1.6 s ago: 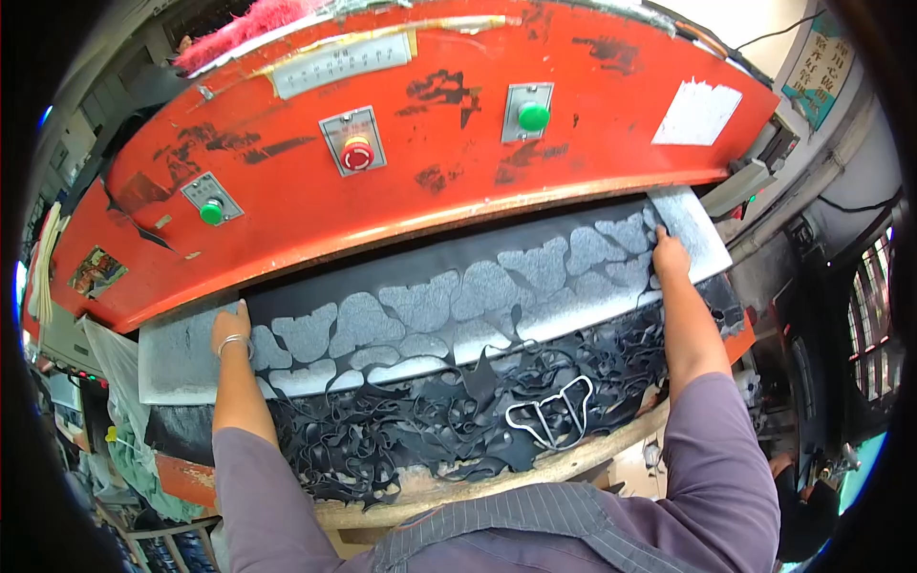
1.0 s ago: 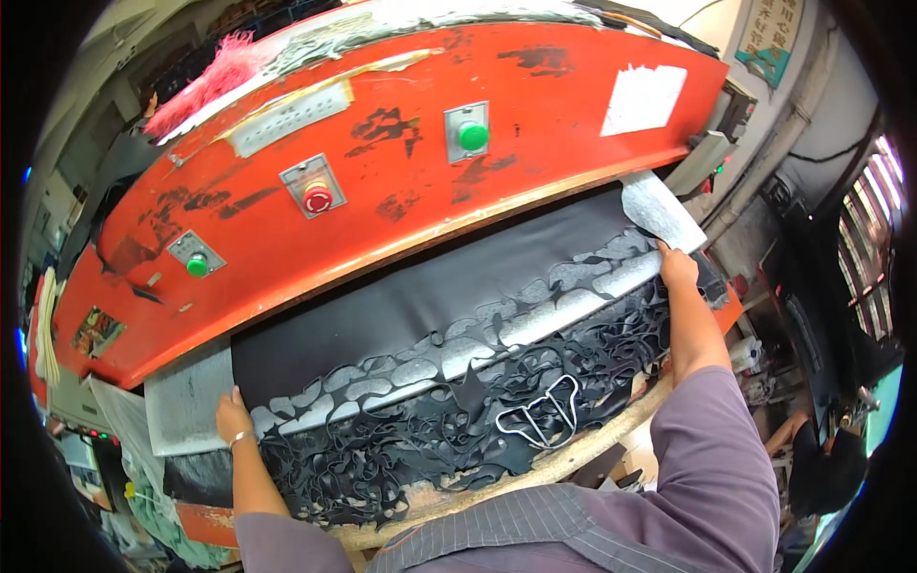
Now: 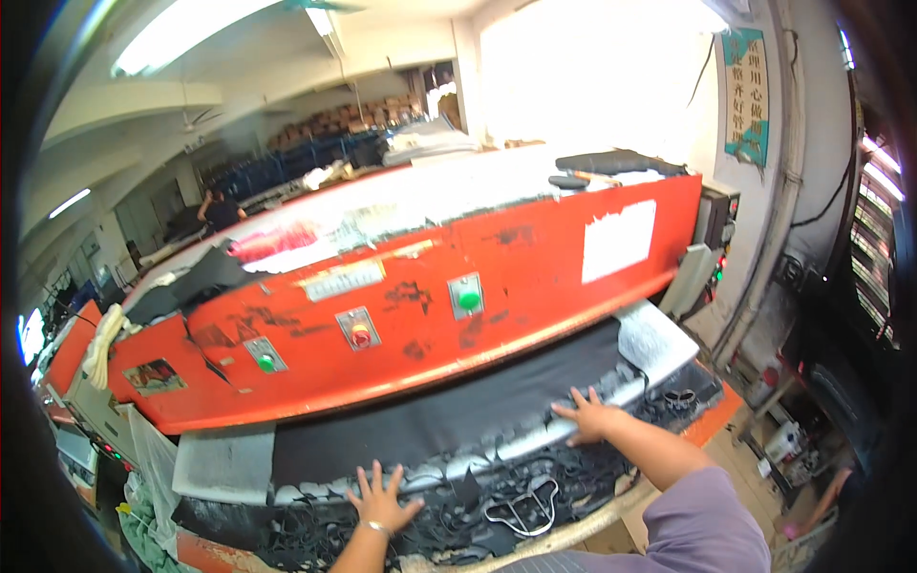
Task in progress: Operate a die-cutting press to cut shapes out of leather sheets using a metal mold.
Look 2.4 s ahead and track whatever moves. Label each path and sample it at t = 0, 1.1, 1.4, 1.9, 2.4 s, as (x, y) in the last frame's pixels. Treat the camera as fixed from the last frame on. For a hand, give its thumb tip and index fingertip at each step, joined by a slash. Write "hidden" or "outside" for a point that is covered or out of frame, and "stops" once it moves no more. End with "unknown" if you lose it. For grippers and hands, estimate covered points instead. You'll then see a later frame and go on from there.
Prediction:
black leather sheet: (456, 420) (453, 442) stops
left hand: (422, 501)/(396, 471) outside outside unknown
right hand: (564, 444)/(555, 409) (516, 179)/(524, 160) (537, 166)/(544, 141) (520, 411)/(504, 415) (543, 523)/(524, 523)

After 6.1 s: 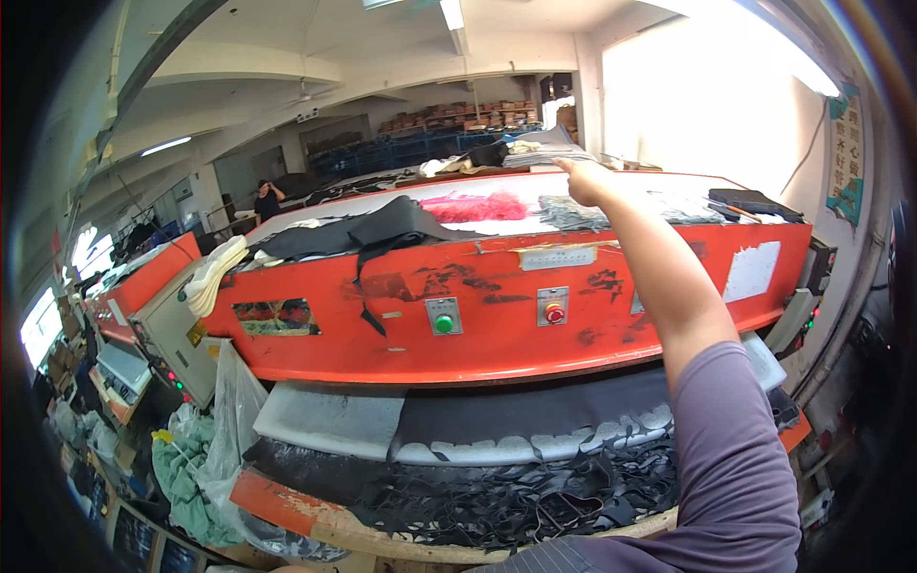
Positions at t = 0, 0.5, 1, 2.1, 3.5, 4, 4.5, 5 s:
metal cutting die: (569, 511) (569, 511) (569, 511) (423, 433) (434, 441) (432, 444) stops
sliding press table with white cutting board: (509, 458) (509, 458) (509, 458) (509, 458) (509, 458) (509, 458) (492, 461) (482, 476)
right hand: (548, 178)/(532, 158) (561, 205)/(559, 194) (569, 358)/(555, 347) (458, 426)/(462, 414) (617, 378)/(632, 354) (607, 453)/(619, 431) (514, 569)/(514, 549) (429, 446)/(427, 444)

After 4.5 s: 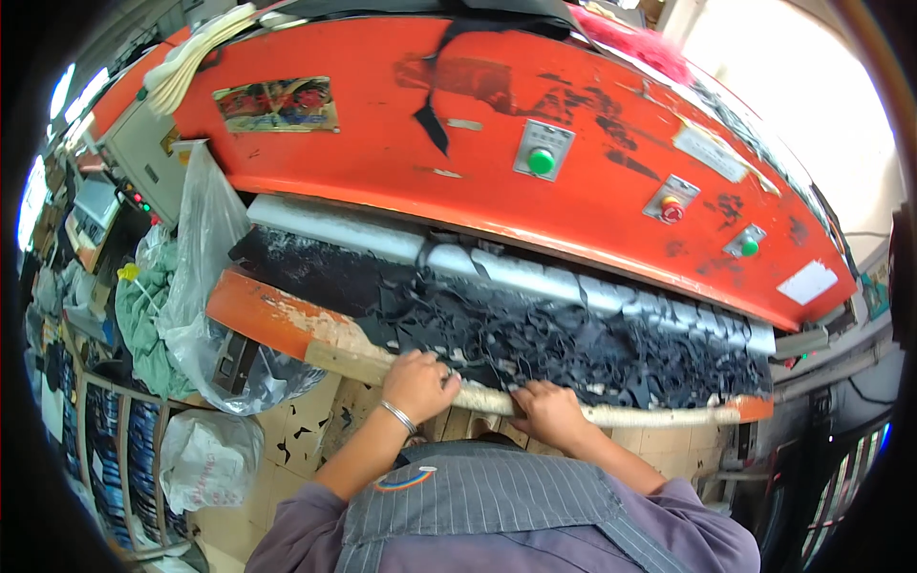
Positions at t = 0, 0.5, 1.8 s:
metal cutting die: (470, 257) (466, 260) (521, 255)
left hand: (455, 380)/(441, 380) (456, 313)/(453, 286) (482, 274)/(476, 244)
right hand: (514, 423)/(521, 400) (461, 258)/(459, 255) (522, 294)/(542, 257)

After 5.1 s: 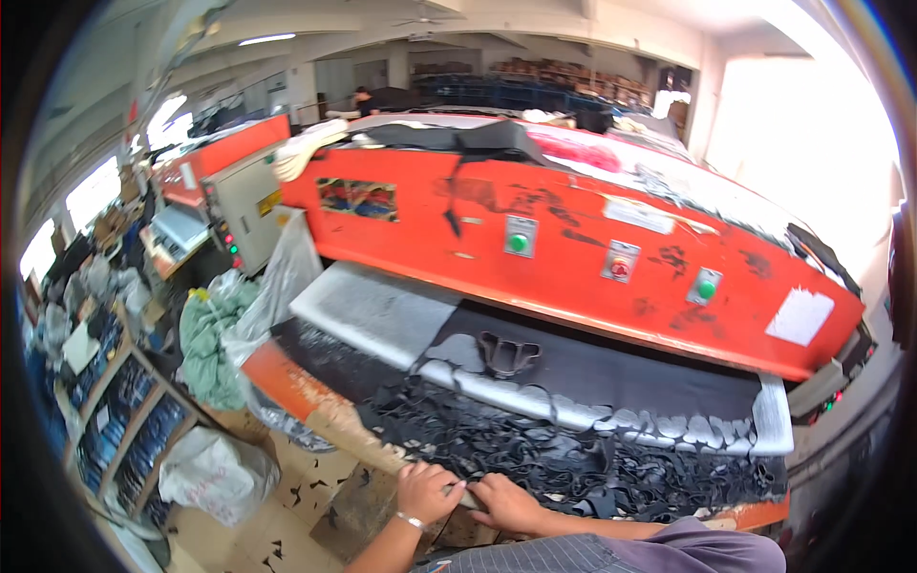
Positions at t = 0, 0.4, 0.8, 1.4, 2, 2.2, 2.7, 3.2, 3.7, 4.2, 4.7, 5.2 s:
metal cutting die: (507, 354) (481, 340) (503, 360) (554, 373) (546, 369) (546, 366) (541, 362) (535, 362) (529, 363) (523, 363) (579, 363) (577, 360)
left hand: (462, 486)/(454, 488) (446, 486)/(435, 488) (447, 495)/(442, 491) (507, 393)/(507, 361) (497, 397)/(498, 353) (495, 395)/(498, 355) (471, 314)/(473, 310) (461, 430)/(444, 436) (458, 474)/(446, 468) (516, 489)/(533, 458) (530, 402)/(529, 375) (534, 383)/(520, 341)
right hand: (473, 517)/(471, 489) (495, 362)/(489, 355) (488, 351)/(487, 349) (575, 375)/(583, 379) (565, 408)/(577, 377) (562, 405)/(574, 375) (707, 334)/(728, 324) (545, 467)/(555, 445) (486, 505)/(493, 489) (523, 362)/(518, 360) (607, 367)/(615, 355) (575, 397)/(591, 366)

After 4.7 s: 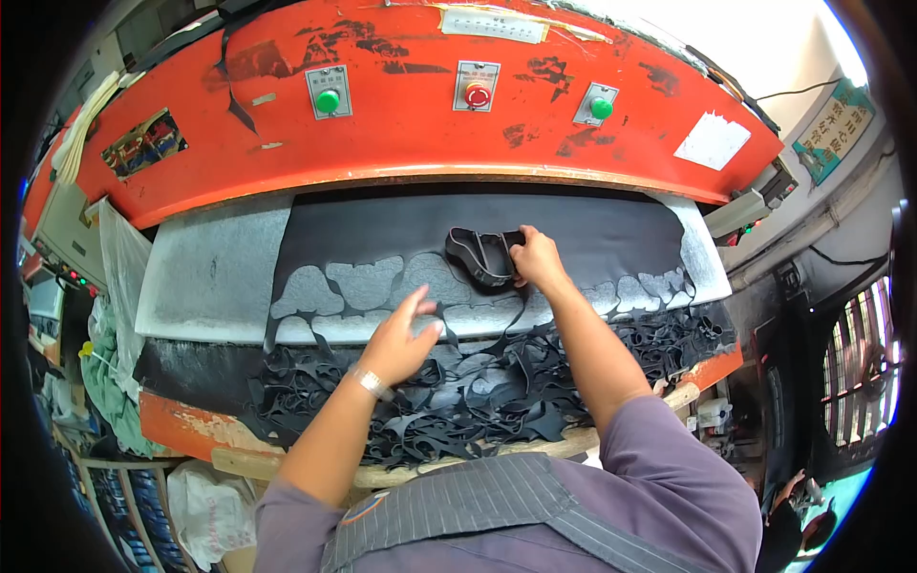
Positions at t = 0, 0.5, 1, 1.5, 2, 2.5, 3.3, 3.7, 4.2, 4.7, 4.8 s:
metal cutting die: (484, 256) (481, 259) (481, 270) (500, 289) hidden hidden (533, 245) (537, 267) (558, 276) (564, 277) (556, 270)
sliding press table with white cutting board: (447, 334) (447, 334) (447, 334) (447, 334) (400, 355) (422, 341) (487, 335) stops
left hand: (445, 334)/(431, 295) (440, 295)/(405, 252) (448, 304)/(416, 259) (304, 209)/(310, 213) (505, 431)/(499, 424) (555, 430)/(537, 430) (487, 328)/(477, 299) (504, 311)/(484, 268) (522, 327)/(505, 284) stops
right hand: (519, 248)/(523, 229) (494, 297)/(500, 254) (499, 301)/(506, 261) (631, 184)/(642, 179) (554, 437)/(558, 409) (600, 427)/(599, 411) (538, 229)/(542, 218) (550, 259)/(559, 249) (587, 304)/(586, 268) (597, 307)/(597, 268) (592, 303)/(591, 263)

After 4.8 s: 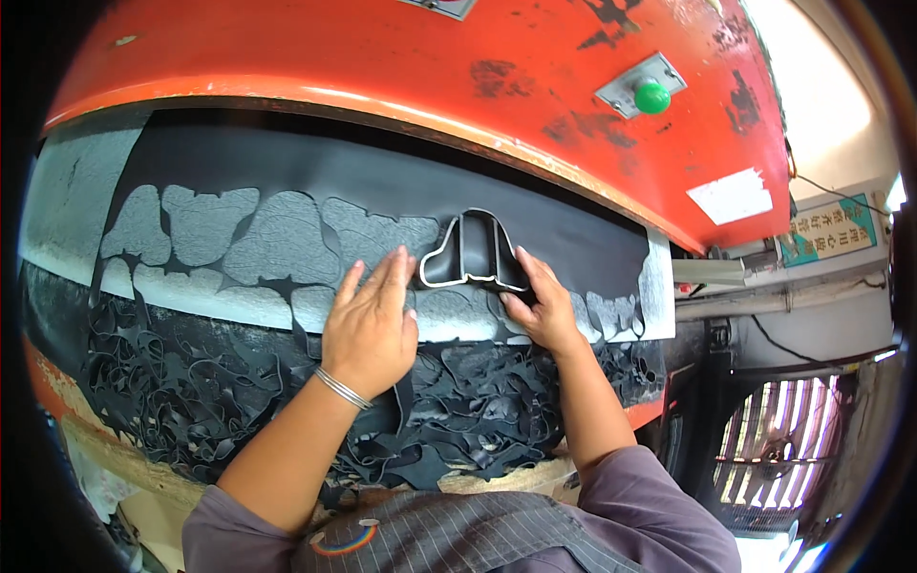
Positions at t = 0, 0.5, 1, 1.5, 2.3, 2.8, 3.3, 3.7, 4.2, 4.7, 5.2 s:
metal cutting die: (476, 254) (473, 251) (483, 270) (483, 270) (483, 270) (481, 236) (499, 237) (496, 241) (522, 266) stops
sliding press table with white cutting board: (341, 329) (341, 329) (341, 329) (341, 329) (348, 320) (370, 331) (370, 331) (370, 331) (370, 331) (370, 331) (348, 305)
left hand: (407, 316)/(402, 248) (399, 313)/(395, 245) (333, 237)/(325, 195) (206, 274)/(205, 294) (425, 449)/(401, 445) (417, 460)/(428, 409) (438, 257)/(415, 197) (443, 267)/(416, 210) (243, 100)/(247, 89) (324, 374)/(316, 376) (416, 440)/(407, 438)
right hand: (505, 300)/(519, 249) (501, 297)/(512, 251) (515, 285)/(559, 235) (528, 356)/(545, 336) (450, 358)/(442, 345) (479, 195)/(475, 188) (505, 257)/(525, 238) (495, 286)/(517, 247) (548, 253)/(588, 200) (489, 425)/(498, 396) (480, 447)/(478, 416)

